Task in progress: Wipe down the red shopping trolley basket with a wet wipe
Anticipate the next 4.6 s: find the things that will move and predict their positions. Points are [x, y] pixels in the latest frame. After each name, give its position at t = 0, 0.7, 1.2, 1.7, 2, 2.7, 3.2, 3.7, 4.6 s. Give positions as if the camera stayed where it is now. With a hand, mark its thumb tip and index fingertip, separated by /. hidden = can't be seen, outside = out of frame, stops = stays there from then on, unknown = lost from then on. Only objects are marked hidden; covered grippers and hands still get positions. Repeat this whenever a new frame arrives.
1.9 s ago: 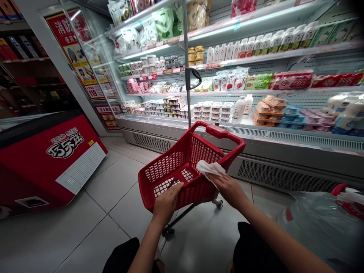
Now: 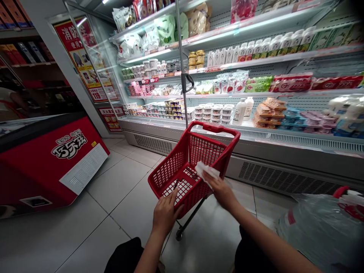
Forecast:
white wet wipe: [206, 171] [205, 178] [205, 173] [200, 198] [198, 196] [204, 193] [225, 184] [223, 191] [242, 178]
left hand: [181, 203]/[179, 187] [181, 213]/[178, 190] [185, 210]/[181, 188] [178, 203]/[184, 190] [187, 205]/[191, 190] [191, 201]/[191, 187] [197, 204]/[201, 187] [189, 191]/[190, 173] [180, 184]/[186, 170]
right hand: [215, 185]/[202, 174] [213, 190]/[201, 179] [214, 184]/[201, 175] [211, 216]/[196, 202] [211, 213]/[196, 199] [218, 210]/[204, 196] [228, 199]/[224, 185] [229, 209]/[225, 195] [242, 193]/[243, 179]

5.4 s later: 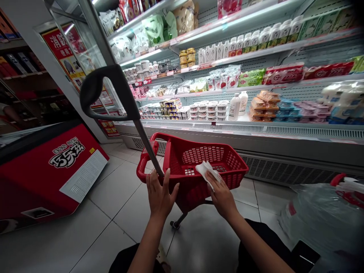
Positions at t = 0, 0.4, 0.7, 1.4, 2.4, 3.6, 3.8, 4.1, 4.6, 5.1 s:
small red shopping trolley: [193, 171] [195, 168] [194, 169] [191, 170] [187, 169] [178, 167] [177, 168] [175, 168] [172, 168] [170, 169]
white wet wipe: [207, 172] [174, 174] [199, 170] [215, 170] [201, 171] [200, 180] [201, 190] [212, 184] [211, 176] [198, 196]
left hand: [174, 183]/[168, 169] [171, 183]/[166, 169] [175, 183]/[169, 168] [177, 188]/[177, 173] [189, 187]/[189, 172] [185, 181]/[181, 168] [190, 184]/[183, 171] [201, 195]/[193, 178] [194, 195]/[190, 179] [190, 198]/[186, 181]
right hand: [208, 186]/[206, 172] [175, 189]/[169, 173] [202, 182]/[196, 170] [218, 182]/[214, 169] [205, 187]/[200, 173] [208, 196]/[198, 182] [216, 209]/[201, 196] [232, 196]/[218, 186] [214, 188]/[208, 177] [203, 210]/[194, 199]

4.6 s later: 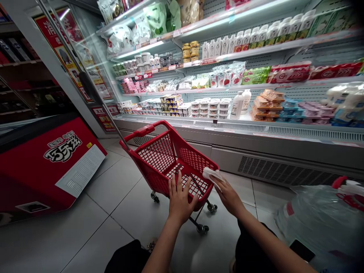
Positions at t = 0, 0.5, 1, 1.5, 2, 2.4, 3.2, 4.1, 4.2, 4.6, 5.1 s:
small red shopping trolley: [172, 166] [170, 166] [169, 168] [168, 170] [170, 166] [172, 168] [176, 171] [181, 172] [180, 171] [178, 171] [176, 170]
white wet wipe: [212, 175] [199, 195] [211, 178] [204, 180] [189, 193] [192, 169] [194, 164] [214, 151] [203, 161] [222, 138] [224, 135]
left hand: [194, 193]/[191, 177] [190, 196]/[186, 179] [183, 198]/[184, 181] [175, 199]/[179, 182] [181, 194]/[177, 178] [181, 203]/[177, 185] [178, 204]/[168, 185] [174, 195]/[165, 179] [173, 195]/[165, 179] [172, 197]/[166, 180] [177, 197]/[169, 181]
right hand: [215, 187]/[208, 175] [203, 209]/[194, 198] [213, 192]/[207, 179] [209, 189]/[201, 182] [196, 207]/[185, 199] [197, 178]/[190, 174] [199, 174]/[192, 170] [215, 165]/[210, 158] [209, 174]/[202, 168] [224, 150]/[220, 143] [224, 146]/[220, 139]

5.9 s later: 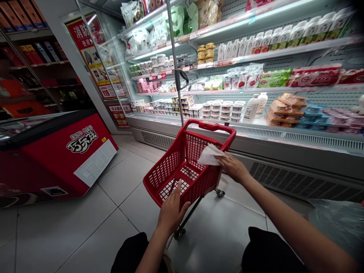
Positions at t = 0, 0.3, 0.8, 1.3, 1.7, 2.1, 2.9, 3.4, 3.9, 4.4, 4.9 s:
small red shopping trolley: [188, 169] [187, 168] [188, 169] [188, 169] [187, 170] [188, 169] [191, 169] [197, 163] [198, 162] [198, 165] [197, 168]
white wet wipe: [210, 155] [212, 152] [193, 180] [194, 184] [215, 156] [202, 165] [214, 176] [214, 188] [215, 189] [244, 185] [240, 182]
left hand: [189, 202]/[180, 182] [191, 201]/[183, 181] [192, 200]/[184, 182] [192, 202]/[183, 182] [186, 211]/[181, 183] [182, 206]/[177, 182] [179, 199]/[181, 184] [199, 202]/[201, 186] [205, 195]/[203, 180] [214, 198]/[213, 179] [211, 194]/[211, 176]
right hand: [219, 164]/[213, 157] [220, 156]/[214, 151] [198, 196]/[189, 185] [196, 198]/[187, 188] [216, 166]/[209, 158] [201, 177]/[194, 168] [217, 192]/[209, 182] [217, 204]/[208, 192] [215, 205]/[210, 191] [244, 199]/[239, 185] [235, 195]/[233, 180]

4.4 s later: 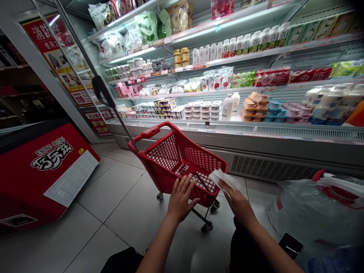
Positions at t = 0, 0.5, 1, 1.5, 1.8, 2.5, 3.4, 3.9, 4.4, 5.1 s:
small red shopping trolley: [180, 168] [180, 171] [180, 172] [179, 170] [180, 167] [178, 157] [176, 162] [181, 167] [181, 164] [177, 161]
white wet wipe: [223, 180] [219, 179] [218, 170] [182, 169] [163, 167] [177, 161] [189, 166] [189, 161] [173, 158] [174, 158]
left hand: [197, 198]/[195, 179] [195, 194]/[192, 177] [164, 188]/[166, 173] [149, 179]/[144, 166] [153, 175]/[148, 164] [170, 173]/[157, 153] [169, 175]/[161, 154] [170, 175]/[163, 157] [169, 173]/[166, 158] [173, 174]/[172, 166]
right hand: [224, 194]/[219, 181] [216, 192]/[212, 178] [217, 183]/[213, 171] [180, 183]/[176, 170] [160, 179]/[155, 167] [172, 176]/[167, 164] [182, 179]/[178, 168] [189, 180]/[180, 166] [167, 171]/[162, 160] [176, 172]/[169, 160]

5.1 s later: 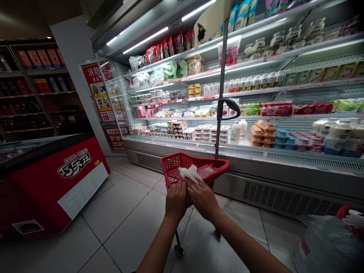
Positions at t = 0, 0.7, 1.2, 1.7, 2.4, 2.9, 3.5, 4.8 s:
small red shopping trolley: [192, 178] [187, 181] [186, 180] [186, 179] [184, 183] [182, 188] [190, 192] [196, 188]
white wet wipe: [190, 174] [198, 176] [222, 166] [218, 168] [222, 171] [230, 172] [225, 174] [235, 170]
left hand: [188, 190]/[187, 183] [189, 196]/[189, 189] [189, 198]/[190, 185] [198, 199]/[193, 172] [217, 205]/[211, 174] [197, 204]/[191, 181] [202, 211]/[197, 187] [201, 210]/[195, 191]
right hand: [191, 188]/[185, 176] [195, 197]/[194, 184] [218, 179]/[218, 166] [216, 184]/[213, 171] [224, 186]/[215, 175] [226, 187]/[220, 174] [235, 187]/[220, 175] [241, 185]/[232, 171]

